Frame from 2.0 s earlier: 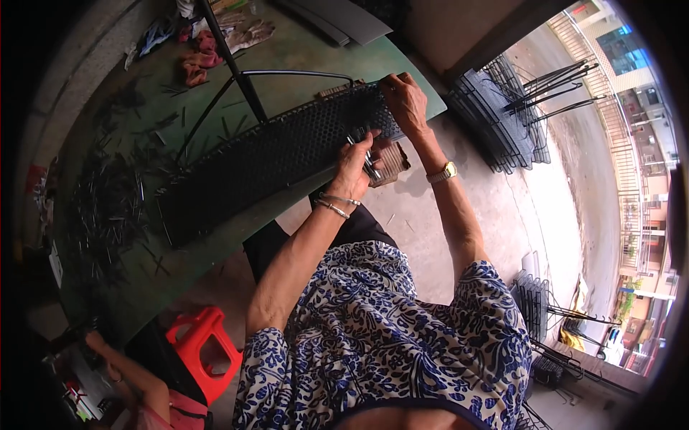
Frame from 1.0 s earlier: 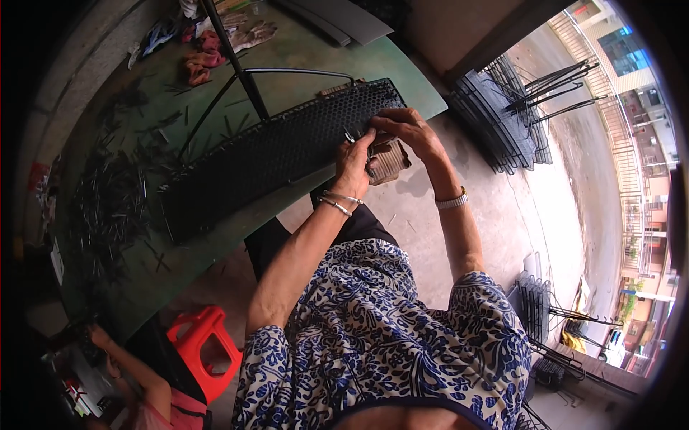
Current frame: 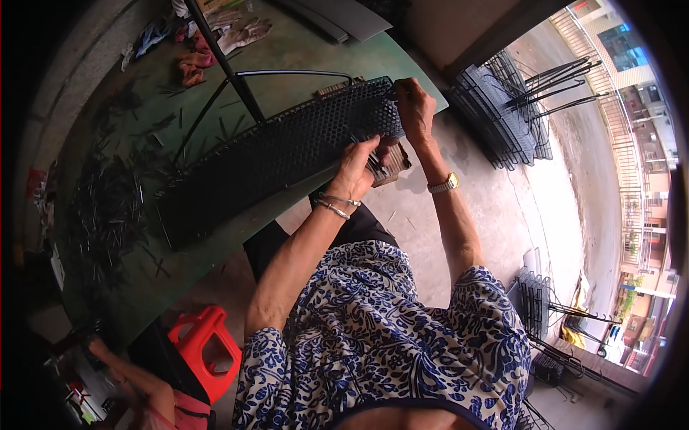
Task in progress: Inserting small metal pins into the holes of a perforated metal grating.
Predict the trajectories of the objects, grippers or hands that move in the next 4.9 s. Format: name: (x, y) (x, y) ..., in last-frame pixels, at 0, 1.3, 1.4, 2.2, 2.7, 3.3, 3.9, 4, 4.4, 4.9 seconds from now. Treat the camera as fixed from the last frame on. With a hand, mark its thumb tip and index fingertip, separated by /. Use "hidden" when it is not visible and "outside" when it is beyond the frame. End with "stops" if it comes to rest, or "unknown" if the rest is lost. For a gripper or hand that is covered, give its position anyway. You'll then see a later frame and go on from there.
small bunch of dark metal pins: (369, 156) (370, 140) (370, 140) (360, 145) (371, 140) (371, 139) (372, 138) (372, 138) (368, 145) (367, 145)
thin dark metal pin: hidden hidden hidden hidden hidden hidden hidden (388, 135) (405, 101) (404, 100)
left hand: (378, 131)/(387, 136) (385, 135)/(385, 147) (386, 136)/(384, 148) (371, 125)/(381, 129) (388, 142)/(388, 147) (387, 140)/(383, 152) (386, 143)/(375, 158) (387, 143)/(376, 159) (382, 139)/(389, 153) (381, 139)/(388, 155)
right hand: (399, 85)/(399, 84) (408, 112)/(405, 115) (411, 106)/(409, 110) (402, 97)/(404, 94) (395, 132)/(395, 130) (396, 127)/(395, 132) (395, 130)/(393, 132) (395, 130)/(393, 133) (416, 92)/(417, 92) (415, 90)/(420, 94)

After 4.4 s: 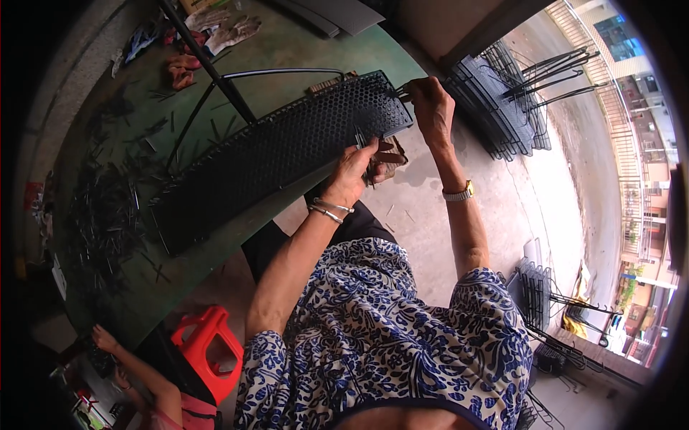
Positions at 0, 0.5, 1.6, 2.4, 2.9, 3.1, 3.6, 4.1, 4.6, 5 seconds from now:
small bunch of dark metal pins: (363, 142) (361, 142) (359, 142) (364, 148) (376, 149) (375, 150) (374, 149) (364, 147) (360, 150) (358, 157)
left hand: (377, 135)/(384, 149) (375, 135)/(384, 151) (376, 141)/(385, 149) (381, 147)/(379, 158) (393, 146)/(402, 159) (391, 145)/(400, 157) (391, 149)/(396, 162) (380, 144)/(380, 156) (377, 146)/(379, 155) (371, 137)/(381, 145)
right hand: (411, 85)/(411, 85) (409, 84)/(414, 87) (393, 86)/(396, 86) (386, 122)/(383, 118) (417, 86)/(419, 89) (406, 89)/(407, 89) (395, 102)/(398, 98) (391, 99)/(392, 103) (377, 67)/(385, 68) (374, 71)/(381, 72)

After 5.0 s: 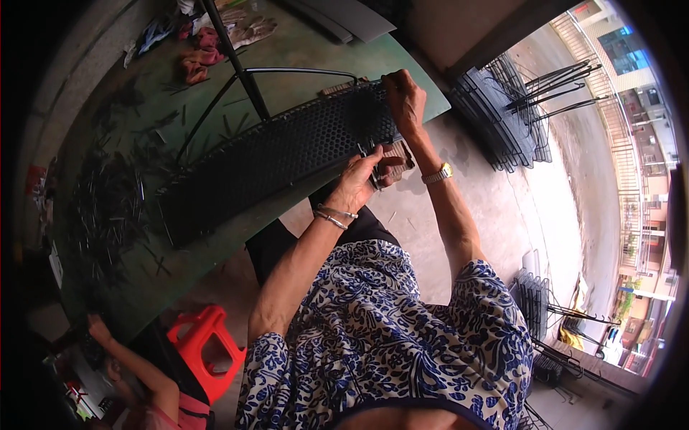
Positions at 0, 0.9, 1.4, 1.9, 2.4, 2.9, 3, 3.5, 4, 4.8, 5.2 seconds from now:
thin dark metal pin: hidden hidden hidden hidden hidden hidden (371, 140) (401, 101) hidden hidden hidden
right hand: (385, 78)/(391, 79) (379, 86)/(383, 84) (374, 84)/(380, 80) (383, 136)/(379, 127) (382, 140)/(381, 132) (380, 132)/(378, 137) (382, 136)/(380, 136) (408, 88)/(409, 89) (402, 85)/(404, 86) (394, 93)/(395, 90) (386, 112)/(388, 112)

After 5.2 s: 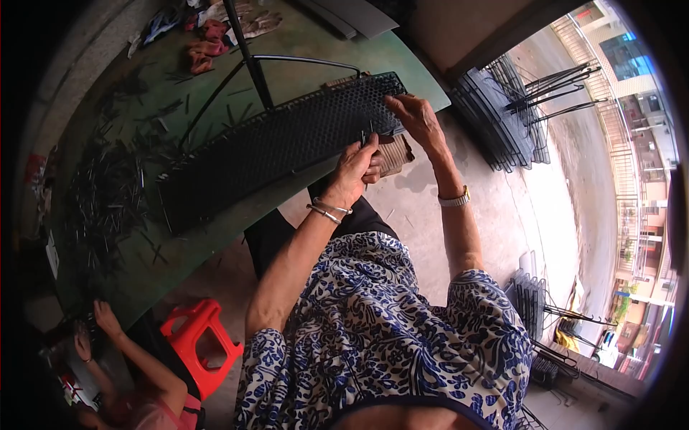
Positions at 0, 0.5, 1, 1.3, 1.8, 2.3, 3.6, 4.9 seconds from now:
small bunch of dark metal pins: (365, 140) (368, 143) (366, 140) (366, 137) (367, 133) (381, 145) stops
left hand: (376, 135)/(388, 144) (376, 134)/(389, 146) (372, 123)/(388, 127) (362, 117)/(375, 112) (369, 114)/(386, 113) (395, 144)/(406, 152) (385, 143)/(396, 145) (383, 145)/(391, 149)
right hand: (388, 105)/(390, 106) (420, 91)/(421, 90) (409, 90)/(411, 89) (402, 97)/(403, 95) (382, 149)/(383, 145) (399, 136)/(395, 133) (413, 97)/(413, 95) (432, 98)/(433, 98)

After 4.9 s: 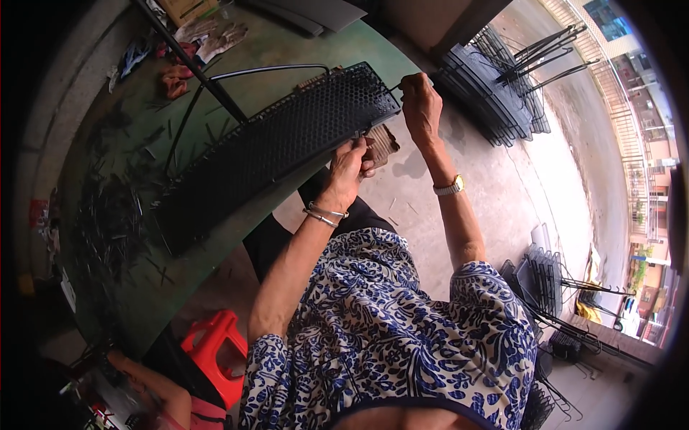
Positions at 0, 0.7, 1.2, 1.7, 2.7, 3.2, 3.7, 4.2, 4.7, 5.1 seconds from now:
small bunch of dark metal pins: (361, 139) (367, 139) (372, 136) (379, 138) hidden hidden hidden hidden hidden hidden
thin dark metal pin: hidden hidden hidden hidden (402, 105) (392, 90) (398, 96) (395, 100) hidden hidden
left hand: (363, 138)/(372, 141) (371, 140)/(379, 138) (377, 142)/(387, 141) (384, 143)/(394, 144) (387, 150)/(396, 150) (383, 158)/(396, 162) (384, 162)/(396, 166) (388, 164)/(398, 167) (375, 161)/(389, 164) (158, 198)/(170, 186)
right hand: (407, 82)/(408, 82) (375, 132)/(376, 131) (409, 85)/(406, 83) (395, 91)/(393, 89) (413, 102)/(412, 101) (408, 84)/(408, 83) (411, 90)/(412, 89) (402, 97)/(403, 96) (386, 107)/(384, 97) (326, 144)/(316, 138)

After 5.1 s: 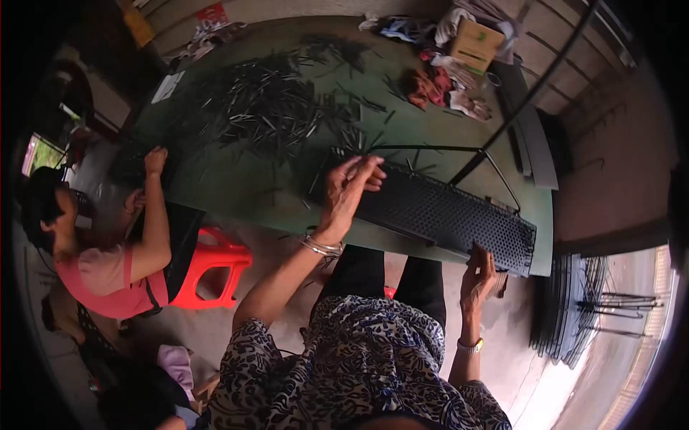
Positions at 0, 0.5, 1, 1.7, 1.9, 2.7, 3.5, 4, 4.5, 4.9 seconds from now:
large handful of dark metal pins: hidden hidden hidden hidden hidden (281, 102) (279, 108) (264, 106) (263, 114) (262, 125)
left hand: (375, 161)/(383, 163) (270, 143)/(257, 147) (258, 145)/(280, 115) (285, 127)/(302, 108) (274, 132)/(296, 100) (279, 121)/(284, 101) (290, 115)/(283, 107) (273, 92)/(274, 95) (256, 96)/(257, 102) (274, 109)/(276, 113)
right hand: (476, 254)/(476, 244) (443, 239)/(440, 230) (438, 234)/(436, 228) (441, 237)/(438, 234) (441, 236)/(439, 233) (439, 236)/(437, 231) (438, 234)/(437, 229) (403, 213)/(399, 205) (284, 197)/(270, 178) (305, 134)/(309, 122)

